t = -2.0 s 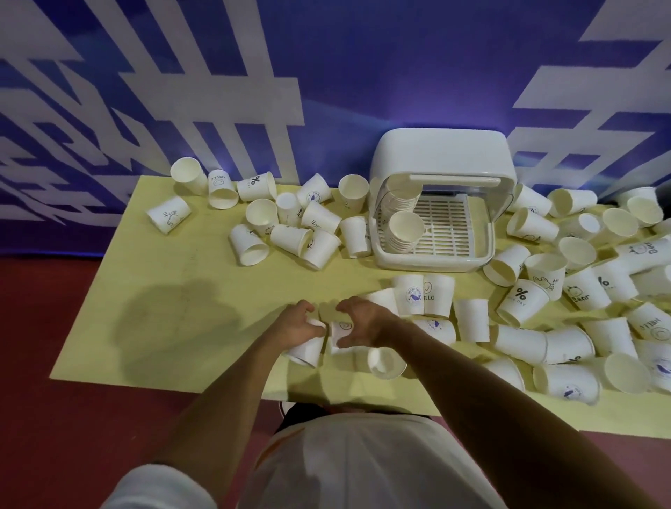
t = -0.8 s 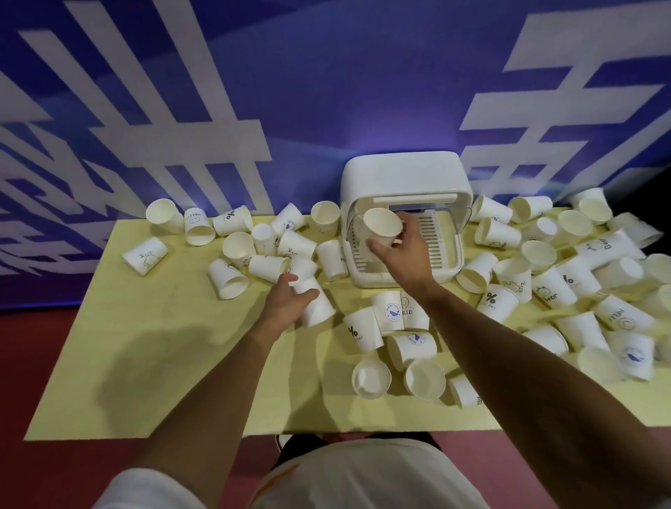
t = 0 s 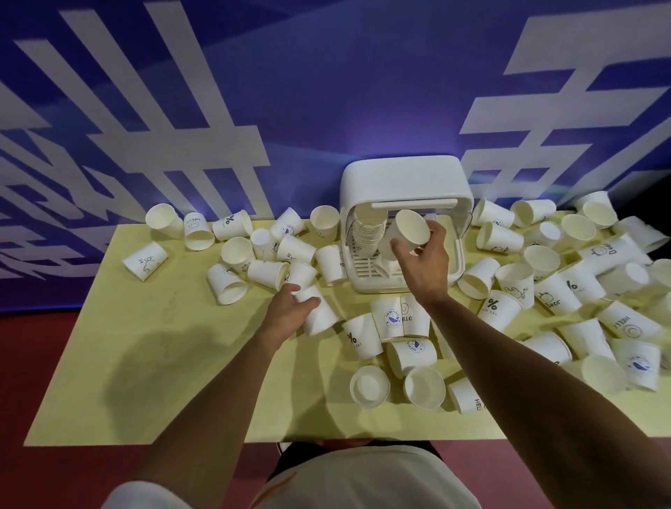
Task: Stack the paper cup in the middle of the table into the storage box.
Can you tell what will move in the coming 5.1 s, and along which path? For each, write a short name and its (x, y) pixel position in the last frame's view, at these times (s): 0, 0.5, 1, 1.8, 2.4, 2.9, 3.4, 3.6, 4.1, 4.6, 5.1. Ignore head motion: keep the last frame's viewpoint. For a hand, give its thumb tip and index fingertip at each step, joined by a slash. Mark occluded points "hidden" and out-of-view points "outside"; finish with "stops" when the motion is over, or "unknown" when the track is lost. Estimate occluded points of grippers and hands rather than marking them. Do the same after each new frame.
white paper cup with smiley print: (409, 231) (375, 251) (363, 253) (361, 260) (366, 260) (368, 262) hidden hidden hidden hidden hidden
white paper cup with dark print: (317, 312) (323, 307) (326, 303) (335, 305) (334, 306) (331, 291) (343, 265) (356, 253) (374, 250) stops
white paper cup with percent sign: (363, 336) (363, 336) (363, 336) (363, 336) (363, 336) (363, 336) (363, 336) (363, 336) (363, 336) (367, 334) (351, 319)
left hand: (318, 298)/(301, 288) (323, 294)/(306, 285) (323, 292)/(308, 287) (331, 296)/(320, 295) (331, 296)/(320, 296) (323, 284)/(319, 286) (327, 263)/(334, 267) (335, 268)/(340, 276) (368, 322)/(342, 311) (366, 328)/(345, 318) (351, 316)/(333, 308)
right hand: (395, 241)/(423, 222) (364, 267)/(384, 235) (357, 271)/(373, 238) (372, 254)/(378, 253) (383, 254)/(377, 262) (386, 249)/(391, 251) (344, 271)/(358, 254) (359, 258)/(375, 241) (371, 268)/(382, 238) (360, 269)/(375, 248) (377, 269)/(385, 251)

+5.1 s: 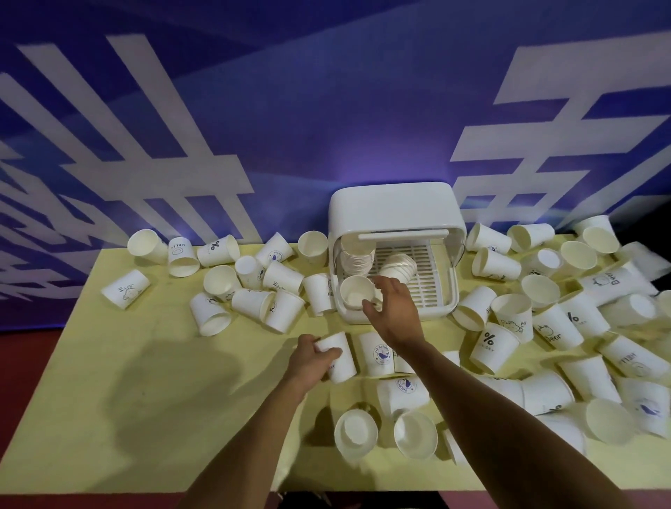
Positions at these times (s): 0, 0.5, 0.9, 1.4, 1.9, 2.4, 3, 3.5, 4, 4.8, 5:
white paper cup with percent sign: (337, 357) (333, 310) (364, 277) (362, 280) (357, 290) (357, 290) (357, 290) (357, 290) (357, 290) hidden hidden
white paper cup with blue logo: (376, 354) (376, 354) (376, 354) (376, 354) (376, 354) (376, 354) (373, 353) (354, 356) (351, 331) (357, 277) (355, 281)
white paper cup: (355, 433) (355, 433) (355, 433) (355, 433) (355, 433) (355, 433) (358, 422) (328, 387) (323, 366) (306, 335) (303, 335)
left hand: (338, 352)/(320, 343) (337, 310)/(321, 299) (324, 305)/(320, 306) (316, 335)/(311, 337) (335, 352)/(327, 350) (381, 439)/(363, 391) (372, 447)/(362, 392) (345, 402)/(321, 368) (338, 385)/(313, 345) (317, 346)/(293, 315) (312, 346)/(288, 314)
right hand: (365, 302)/(374, 283) (328, 329)/(341, 288) (350, 302)/(374, 259) (348, 296)/(373, 261) (366, 317)/(385, 286) (372, 349)/(384, 322) (369, 355)/(382, 332) (349, 361)/(362, 331) (344, 340)/(356, 303) (350, 293)/(367, 260) (345, 296)/(366, 262)

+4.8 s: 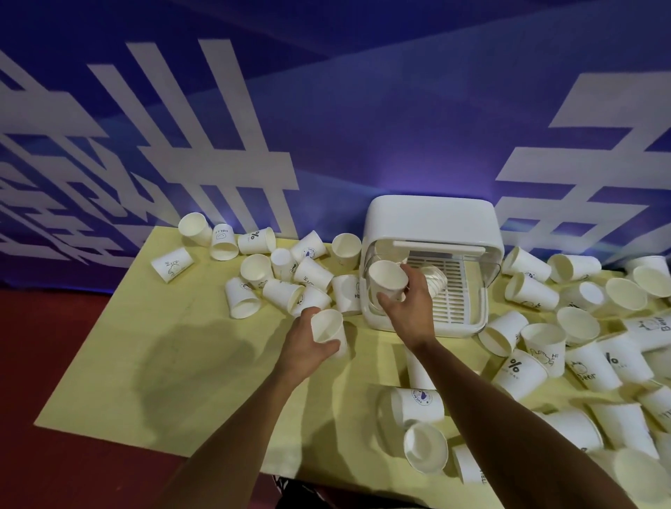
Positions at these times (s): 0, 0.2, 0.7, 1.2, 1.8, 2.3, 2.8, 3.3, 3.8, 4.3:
white paper cup: (329, 331) (326, 331) (349, 312) (391, 289) (385, 293) stops
white paper cup with black drawing: (171, 263) (171, 263) (171, 263) (171, 263) (171, 263) (171, 263) (171, 263) (169, 263) (178, 269) (190, 283)
left hand: (339, 342)/(319, 310) (334, 342)/(315, 308) (362, 322)/(340, 293) (359, 325)/(338, 302) (323, 350)/(310, 342) (261, 334)/(251, 332) (184, 309)/(175, 307) (171, 276)/(141, 264) (174, 279)/(155, 268) (186, 289)/(164, 282)
right hand: (377, 296)/(398, 267) (372, 299)/(397, 269) (355, 332)/(368, 299) (381, 306)/(406, 272) (381, 307)/(402, 275) (312, 312)/(323, 284) (223, 311)/(235, 286) (227, 314)/(241, 291) (222, 319)/(238, 296) (222, 302)/(243, 274)

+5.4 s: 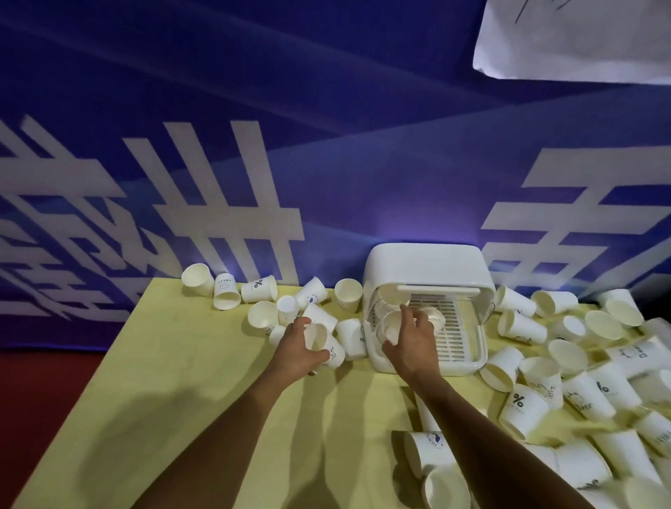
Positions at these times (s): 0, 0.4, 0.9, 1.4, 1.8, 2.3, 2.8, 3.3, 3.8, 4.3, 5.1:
white paper cup with black drawing: (316, 338) (334, 332) (374, 331) (401, 319) (394, 331) (396, 332) (396, 332) (396, 332) (396, 332) (396, 332) hidden
white paper cup: (278, 337) (278, 337) (278, 337) (278, 337) (278, 337) (278, 337) (278, 337) (278, 337) (282, 336) (322, 317) (399, 327)
white paper cup with black lettering: (263, 316) (263, 316) (263, 316) (263, 316) (263, 316) (263, 316) (263, 316) (263, 316) (253, 318) (276, 335) (350, 312)
left hand: (328, 353)/(309, 320) (348, 339)/(329, 320) (379, 340)/(361, 316) (341, 348)/(329, 339) (327, 357)/(314, 345) (305, 357)/(292, 347) (270, 352)/(250, 339) (271, 331)/(239, 308) (265, 325)/(241, 313) (287, 340)/(267, 322) (361, 321)/(342, 298)
right hand: (384, 342)/(402, 309) (364, 357)/(371, 323) (372, 349)/(384, 321) (391, 337)/(413, 306) (382, 341)/(407, 311) (334, 346)/(342, 327) (290, 354)/(300, 330) (292, 369)/(294, 337) (284, 361)/(295, 331) (319, 328)/(338, 300) (385, 338)/(411, 309)

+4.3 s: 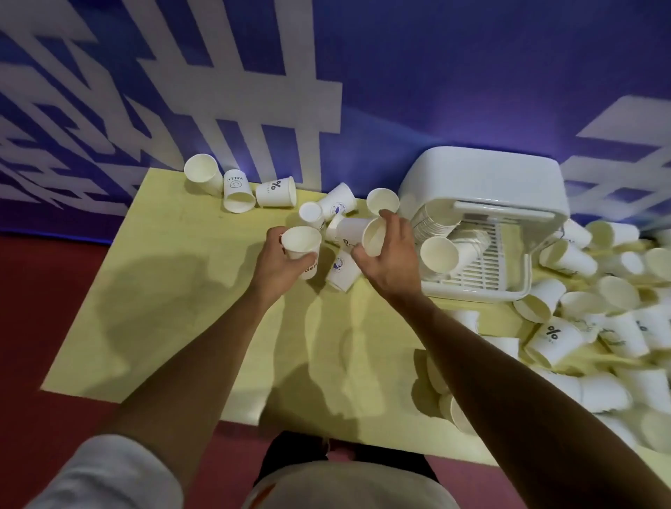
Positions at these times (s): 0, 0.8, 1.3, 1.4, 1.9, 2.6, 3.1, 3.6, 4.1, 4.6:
white paper cup: (360, 233) (451, 252) (453, 257) (460, 262) hidden hidden hidden hidden hidden hidden
white paper cup with black lettering: (302, 248) (395, 229) (436, 227) (447, 229) (450, 244) (438, 253) stops
left hand: (315, 255)/(292, 233) (410, 241)/(387, 213) (454, 245)/(428, 208) (463, 248)/(437, 210) (468, 263)/(443, 228) (421, 259)/(397, 223) (312, 251)/(290, 226) (234, 229)/(212, 212) (204, 193)/(181, 182) (216, 178)/(187, 160)
right hand: (357, 246)/(380, 214) (433, 263)/(467, 232) (441, 271)/(460, 249) (449, 274)/(467, 253) (462, 282)/(480, 262) (430, 266)/(446, 243) (340, 255)/(351, 226) (258, 231)/(272, 203) (219, 207)/(238, 182) (218, 202)/(240, 183)

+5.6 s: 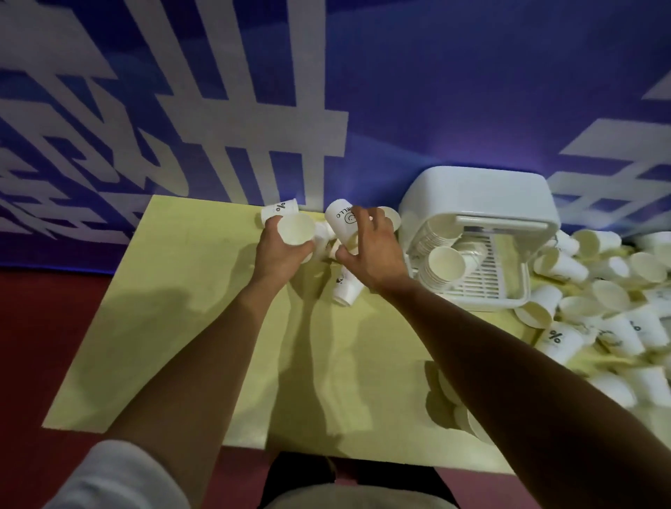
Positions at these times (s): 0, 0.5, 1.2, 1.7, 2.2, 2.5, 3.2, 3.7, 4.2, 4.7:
white paper cup with HELLO smiley: (344, 221) (460, 233) (463, 256) (457, 256) (448, 262) stops
white paper cup: (297, 233) (403, 236) (417, 234) (411, 247) (416, 263) (416, 277) (413, 296) (413, 298) (422, 306) (443, 317)
short stack of white paper cups: (472, 255) (472, 255) (472, 255) (472, 255) (472, 255) (472, 255) (468, 258) (464, 260) (468, 260) (474, 272)
left hand: (314, 240)/(288, 218) (421, 248)/(396, 219) (431, 244)/(406, 216) (426, 258)/(403, 229) (427, 274)/(410, 245) (427, 289)/(410, 259) (425, 311)/(409, 286) (422, 311)/(410, 285) (429, 322)/(419, 294) (453, 335)/(438, 300)
right hand: (341, 248)/(356, 213) (462, 250)/(489, 215) (465, 277)/(485, 235) (448, 271)/(473, 231) (444, 278)/(461, 246) (450, 274)/(463, 253) (458, 262)/(490, 244) (451, 266)/(483, 253) (456, 277)/(481, 253) (468, 288)/(486, 260)

